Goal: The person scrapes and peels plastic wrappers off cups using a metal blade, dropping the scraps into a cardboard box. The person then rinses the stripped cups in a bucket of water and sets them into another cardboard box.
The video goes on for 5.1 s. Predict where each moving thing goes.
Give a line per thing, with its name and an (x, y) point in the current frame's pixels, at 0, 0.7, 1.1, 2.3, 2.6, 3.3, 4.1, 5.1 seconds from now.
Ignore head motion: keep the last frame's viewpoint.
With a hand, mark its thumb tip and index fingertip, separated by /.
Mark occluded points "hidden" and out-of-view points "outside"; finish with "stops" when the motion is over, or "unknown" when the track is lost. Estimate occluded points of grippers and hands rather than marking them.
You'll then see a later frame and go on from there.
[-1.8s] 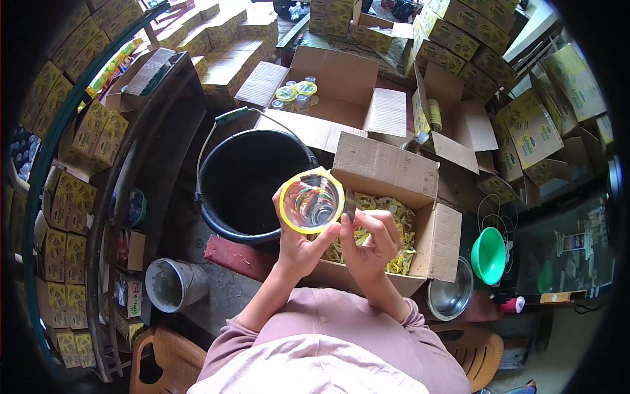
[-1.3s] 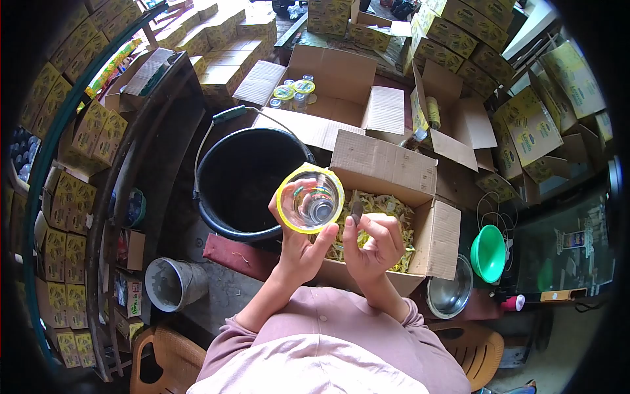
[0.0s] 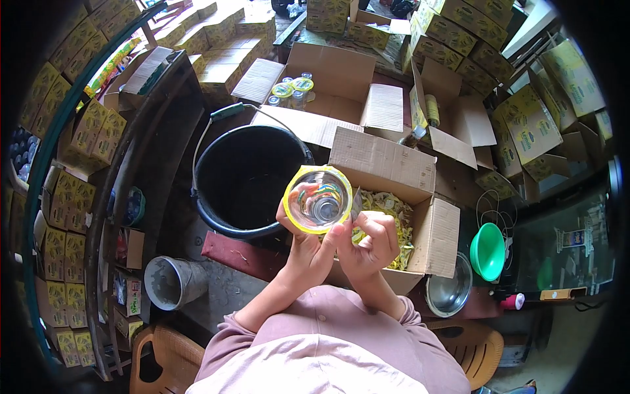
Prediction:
clear plastic cup with yellow rim: (320, 202) (320, 201) (327, 203) (342, 215) (344, 217) (358, 219) (360, 222) (365, 234)
metal blade: (356, 205) (359, 200) (365, 195) (378, 202) (380, 213) (395, 208) stops
left hand: (341, 226)/(296, 190) (338, 225)/(298, 187) (343, 227)/(306, 189) (351, 242)/(327, 198) (355, 243)/(329, 201) (377, 253)/(349, 193) (370, 249)/(362, 198) (371, 261)/(371, 205)
right hand: (339, 219)/(357, 217) (347, 214)/(359, 214) (352, 209)/(363, 208) (374, 213)/(380, 209) (375, 225)/(381, 221) (388, 220)/(397, 216) (393, 221)/(400, 214) (397, 224)/(402, 218)

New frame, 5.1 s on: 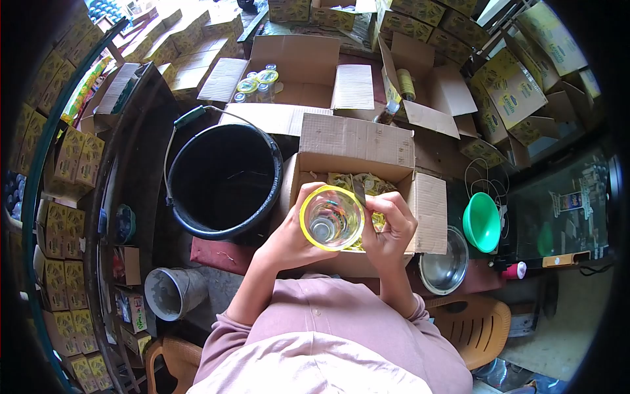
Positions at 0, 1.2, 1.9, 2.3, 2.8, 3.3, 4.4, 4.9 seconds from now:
clear plastic cup with yellow rim: (330, 221) (330, 220) (332, 221) (336, 225) (335, 230) (340, 203) (341, 210) (337, 206)
metal blade: (359, 193) (367, 206) (369, 212) (374, 209) (367, 207) (375, 199) stops
left hand: (341, 248)/(331, 189) (345, 247)/(335, 188) (344, 250)/(338, 191) (345, 255)/(344, 194) (342, 263)/(350, 199) (342, 230)/(322, 175) (350, 233)/(339, 181) (348, 230)/(339, 177)
right hand: (362, 206)/(365, 199) (359, 222)/(368, 218) (361, 225)/(371, 221) (366, 223)/(375, 218) (367, 220)/(371, 216) (370, 214)/(377, 212) (370, 211)/(376, 206) (365, 214)/(374, 211)

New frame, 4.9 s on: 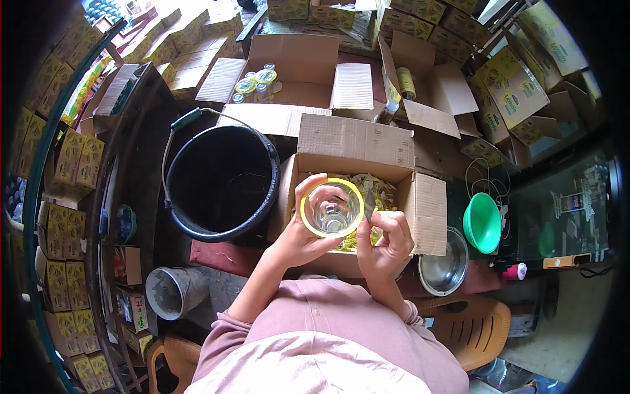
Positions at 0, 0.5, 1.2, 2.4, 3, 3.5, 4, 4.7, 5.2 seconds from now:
left hand: (344, 234)/(334, 182) (340, 240)/(332, 186) (336, 243)/(330, 190) (339, 248)/(341, 192) (347, 248)/(347, 189) (350, 232)/(317, 174) (345, 241)/(324, 179) (349, 238)/(328, 176) (351, 240)/(344, 187)

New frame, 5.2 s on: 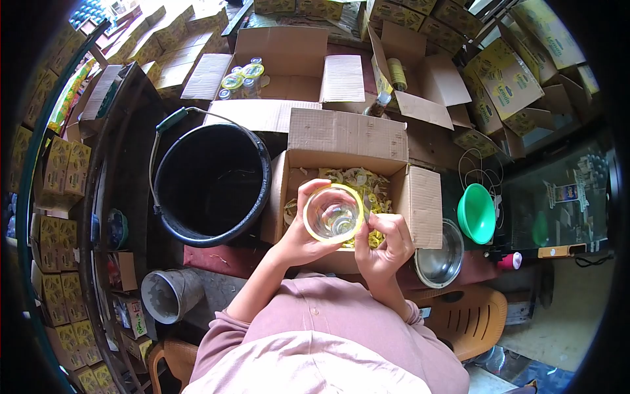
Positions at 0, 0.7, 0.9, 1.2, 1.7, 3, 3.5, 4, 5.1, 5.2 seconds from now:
metal blade: (366, 213) (362, 206) (360, 206) (367, 206) (363, 213) (368, 209) (364, 209) (371, 205) (384, 194) (389, 193)
left hand: (349, 242)/(341, 188) (341, 249)/(335, 185) (340, 253)/(338, 190) (347, 248)/(339, 190) (342, 235)/(322, 177) (347, 241)/(328, 187) (341, 249)/(333, 188) (333, 253)/(332, 189) (333, 246)/(330, 182) (326, 244)/(325, 181)
right hand: (362, 222)/(368, 216) (361, 221)/(367, 216) (360, 219)/(364, 214) (365, 219)/(371, 214) (362, 221)/(367, 213) (364, 221)/(370, 218) (363, 222)/(369, 217) (364, 220)/(372, 218) (379, 208)/(385, 203) (383, 207)/(389, 203)

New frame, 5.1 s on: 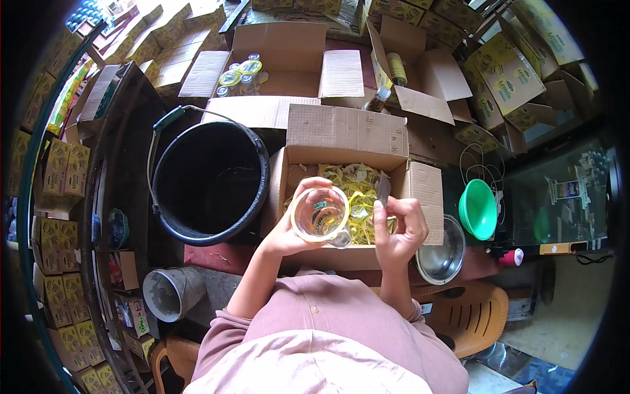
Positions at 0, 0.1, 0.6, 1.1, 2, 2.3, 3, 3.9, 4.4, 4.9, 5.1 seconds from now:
clear plastic cup with yellow rim: (324, 218) (321, 216) (326, 211) (325, 213) (329, 216) (330, 217) (332, 217) (321, 214) (319, 200) (323, 202) (324, 203)
metal blade: (383, 191) (389, 190) (355, 207) (355, 207) (361, 212) (363, 207) (365, 209) (380, 189) (367, 190) (353, 196) (355, 191)
left hand: (331, 245)/(328, 179) (324, 243)/(323, 178) (334, 239)/(325, 177) (346, 236)/(330, 186) unknown
right hand: (378, 206)/(384, 201) (382, 204)/(389, 200) (353, 220)/(357, 213) (353, 221)/(358, 214) (357, 221)/(364, 217) (358, 222)/(364, 219) (359, 224)/(366, 219) (374, 203)/(384, 192) (366, 206)/(372, 195) (350, 210)/(355, 198) (352, 209)/(356, 193)

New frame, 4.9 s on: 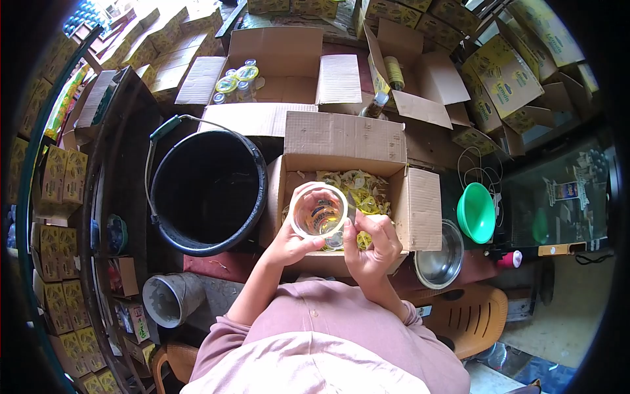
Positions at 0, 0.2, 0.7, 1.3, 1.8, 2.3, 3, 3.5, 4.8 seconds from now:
clear plastic cup with yellow rim: (322, 216) (322, 216) (323, 217) (328, 224) (331, 229) (329, 236) (313, 234) (305, 231) (223, 204)
metal blade: (351, 210) (353, 205) (359, 209) (359, 208) (359, 208) (359, 224) (415, 231) (411, 244) (396, 267)
left hand: (327, 243)/(322, 183) (332, 248)/(322, 186) (329, 247)/(325, 187) (331, 256)/(328, 193) (330, 260)/(335, 200) (328, 266)/(334, 204) (299, 242)/(304, 194) (297, 227)/(298, 183) (183, 219)/(169, 207)
right hand: (348, 223)/(353, 212) (350, 222)/(354, 207) (355, 224)/(361, 212) (357, 224)/(361, 211) (359, 221)/(361, 209) (357, 235)/(360, 224) (414, 229)/(428, 218) (407, 245)/(421, 236) (244, 227)/(233, 201)

